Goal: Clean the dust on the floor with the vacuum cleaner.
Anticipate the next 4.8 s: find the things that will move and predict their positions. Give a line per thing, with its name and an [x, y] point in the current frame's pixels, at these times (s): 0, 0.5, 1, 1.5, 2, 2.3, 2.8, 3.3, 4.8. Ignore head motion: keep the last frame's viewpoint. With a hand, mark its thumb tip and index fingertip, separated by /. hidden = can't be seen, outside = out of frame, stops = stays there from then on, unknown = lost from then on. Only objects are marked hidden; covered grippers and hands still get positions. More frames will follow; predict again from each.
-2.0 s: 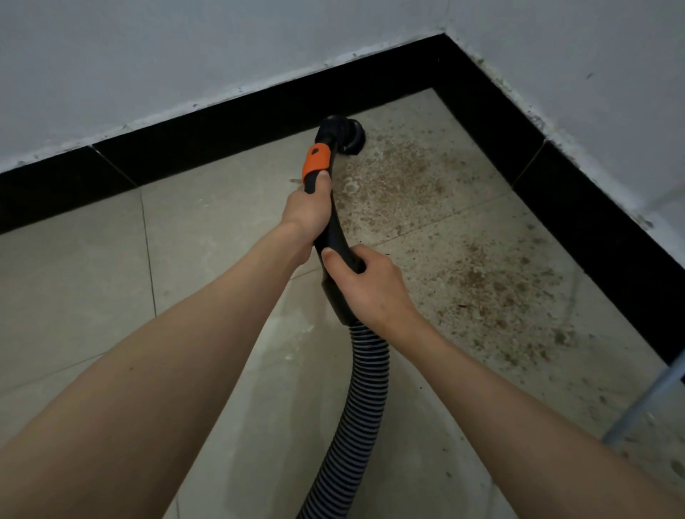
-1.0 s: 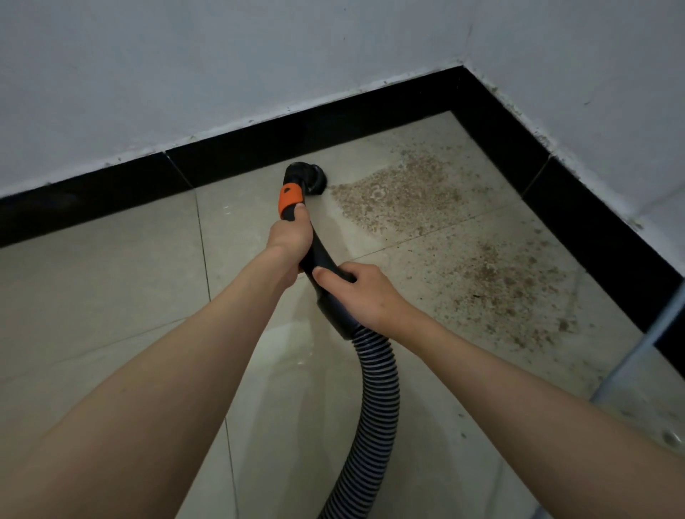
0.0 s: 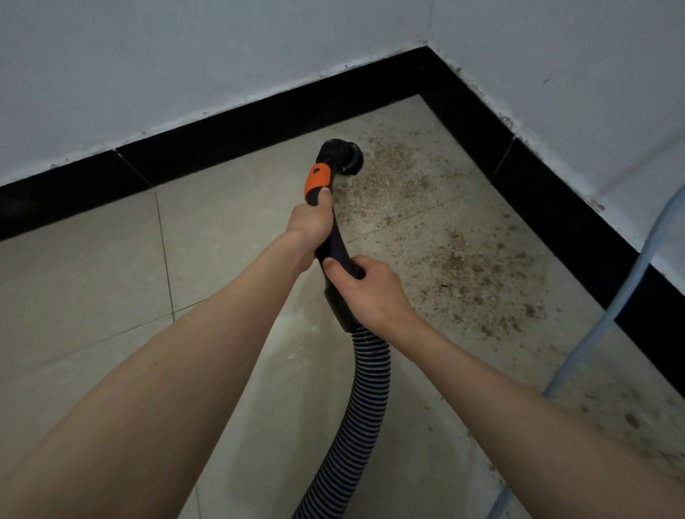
black and orange vacuum handle with brush nozzle and hose: [333, 247] [333, 245] [278, 273] [290, 311] [323, 300] [336, 285] [342, 253] [302, 289] [284, 337]
left hand: [323, 187]/[324, 212] [326, 185]/[324, 209] [260, 216]/[269, 240] [270, 250]/[282, 275] [311, 234]/[313, 257] [329, 220]/[329, 243] [341, 190]/[337, 214] [291, 225]/[294, 247] [275, 263]/[285, 292]
right hand: [325, 255]/[335, 281] [326, 254]/[334, 277] [269, 288]/[285, 308] [282, 332]/[300, 351] [314, 319]/[326, 339] [328, 299]/[337, 322] [334, 262]/[339, 285] [291, 303]/[307, 324] [268, 358]/[284, 378]

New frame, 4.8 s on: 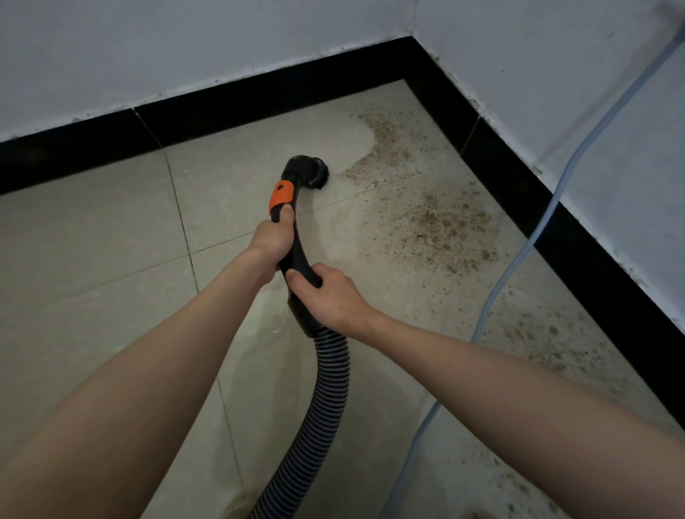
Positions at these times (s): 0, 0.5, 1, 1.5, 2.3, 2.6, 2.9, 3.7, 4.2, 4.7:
black and orange vacuum handle with brush nozzle and hose: [295, 260] [332, 278] [307, 244] [340, 266] [335, 226] [356, 229] [370, 248] [373, 223] [349, 190] [315, 179]
left hand: [288, 203]/[293, 231] [329, 218]/[327, 241] [302, 189]/[300, 213] [346, 207]/[339, 232] [335, 173]/[326, 195] [361, 176]/[350, 202] [378, 192]/[361, 214] [379, 172]/[363, 194] [347, 143]/[339, 164] [311, 129]/[309, 150]
right hand: [286, 268]/[297, 287] [323, 285]/[331, 304] [300, 249]/[308, 268] [335, 270]/[339, 289] [330, 228]/[336, 247] [352, 231]/[357, 254] [368, 248]/[368, 270] [371, 222]/[368, 249] [348, 186]/[350, 211] [325, 206]/[329, 218]

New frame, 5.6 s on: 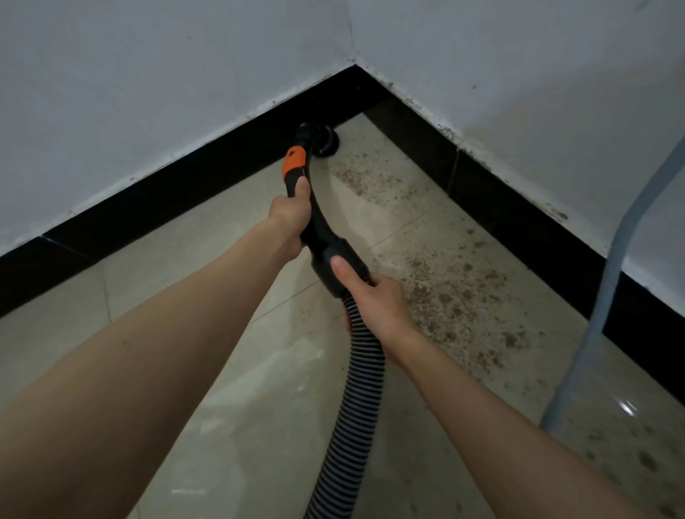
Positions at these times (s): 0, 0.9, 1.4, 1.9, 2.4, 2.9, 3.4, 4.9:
black and orange vacuum handle with brush nozzle and hose: [318, 232] [350, 211] [331, 222] [295, 243] [353, 239] [318, 241] [301, 265] [306, 299]
left hand: [305, 179]/[306, 203] [342, 158]/[339, 180] [324, 161]/[323, 187] [277, 185]/[285, 207] [348, 174]/[348, 201] [308, 176]/[309, 200] [288, 200]/[294, 226] [289, 231]/[298, 258]
right hand: [331, 258]/[340, 293] [362, 234]/[364, 263] [346, 241]/[347, 273] [309, 261]/[325, 297] [364, 263]/[373, 292] [332, 262]/[343, 293] [314, 290]/[330, 322] [317, 331]/[334, 361]

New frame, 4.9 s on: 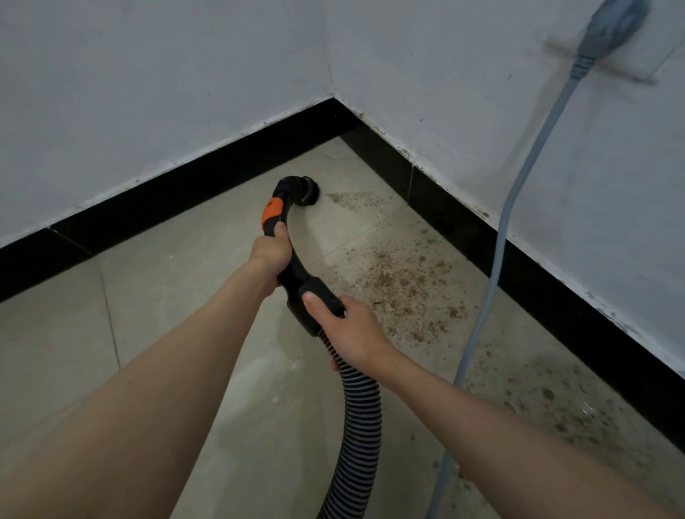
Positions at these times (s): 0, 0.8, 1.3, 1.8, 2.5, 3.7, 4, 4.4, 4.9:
black and orange vacuum handle with brush nozzle and hose: [293, 274] [362, 280] [300, 269] [313, 290] [343, 286] [196, 390] [188, 438] [209, 452] [206, 477]
left hand: [279, 222]/[285, 246] [354, 220]/[350, 243] [292, 214]/[296, 240] [308, 232]/[310, 255] [349, 225]/[345, 251] [204, 316]/[208, 334] [192, 348]/[201, 368] [204, 369]/[214, 387] [208, 390]/[219, 415]
right hand: [303, 291]/[316, 319] [372, 298]/[376, 324] [308, 288]/[320, 316] [320, 314]/[329, 343] [346, 312]/[348, 344] [200, 444]/[218, 492] [179, 515]/outside [185, 490]/outside [170, 507]/outside

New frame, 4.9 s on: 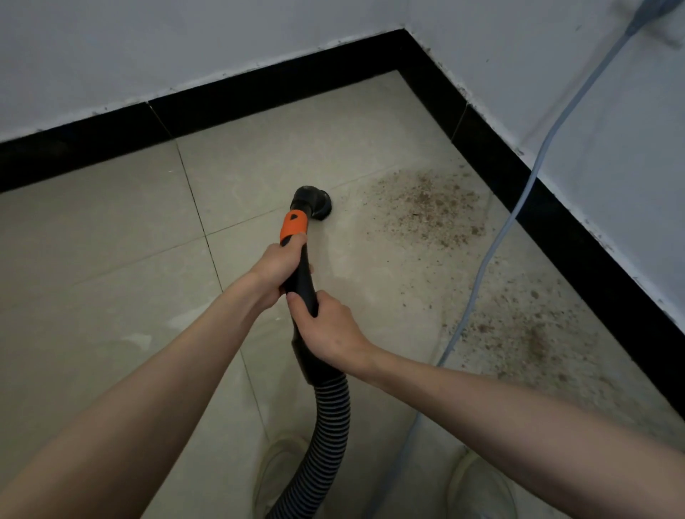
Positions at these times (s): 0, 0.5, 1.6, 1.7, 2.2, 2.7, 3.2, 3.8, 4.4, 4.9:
black and orange vacuum handle with brush nozzle and hose: [302, 286] [322, 279] [292, 288] [285, 308] [267, 361] [266, 351] [282, 330] [309, 282] [362, 202] [393, 245]
left hand: [303, 234]/[306, 255] [329, 224]/[329, 248] [298, 233]/[300, 257] [296, 248]/[299, 273] [310, 295]/[291, 305] [306, 299]/[289, 303] [323, 270]/[304, 274] [347, 220]/[330, 232] [363, 138]/[353, 160] [375, 185]/[378, 209]
right hand: [289, 289]/[298, 309] [312, 280]/[314, 302] [279, 293]/[285, 316] [270, 315]/[275, 337] [327, 308]/[320, 323] [314, 259]/[310, 264] [342, 247]/[333, 252] [313, 299]/[305, 300] [358, 218]/[354, 251] [399, 276]/[414, 271]

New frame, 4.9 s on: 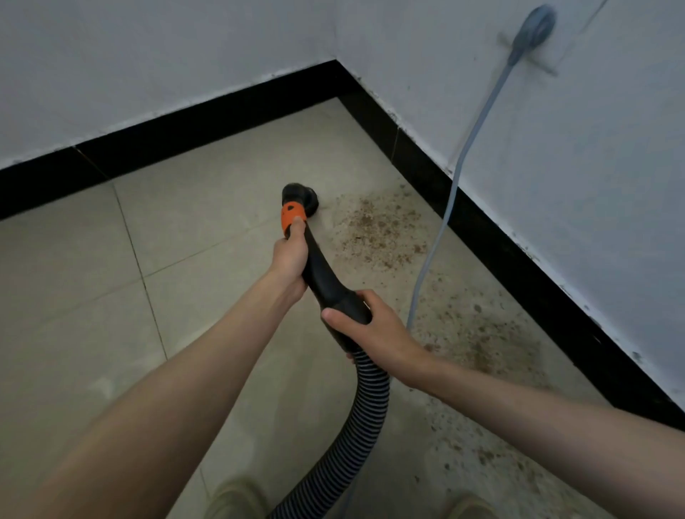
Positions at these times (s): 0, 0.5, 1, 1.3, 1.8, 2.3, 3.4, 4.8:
black and orange vacuum handle with brush nozzle and hose: [320, 276] [345, 278] [358, 262] [372, 248] [372, 262] [369, 274] [351, 281] [356, 291]
left hand: [300, 217]/[310, 239] [330, 225]/[339, 242] [354, 207]/[357, 226] [373, 193]/[372, 214] [383, 203]/[389, 229] [385, 219]/[388, 248] [367, 221]/[368, 250] [377, 232]/[374, 261]
right hand: [319, 311]/[338, 303] [350, 311]/[358, 313] [353, 292]/[366, 294] [364, 273]/[379, 274] [354, 282]/[373, 294] [348, 299]/[368, 307] [330, 306]/[351, 316] [337, 309]/[350, 326]

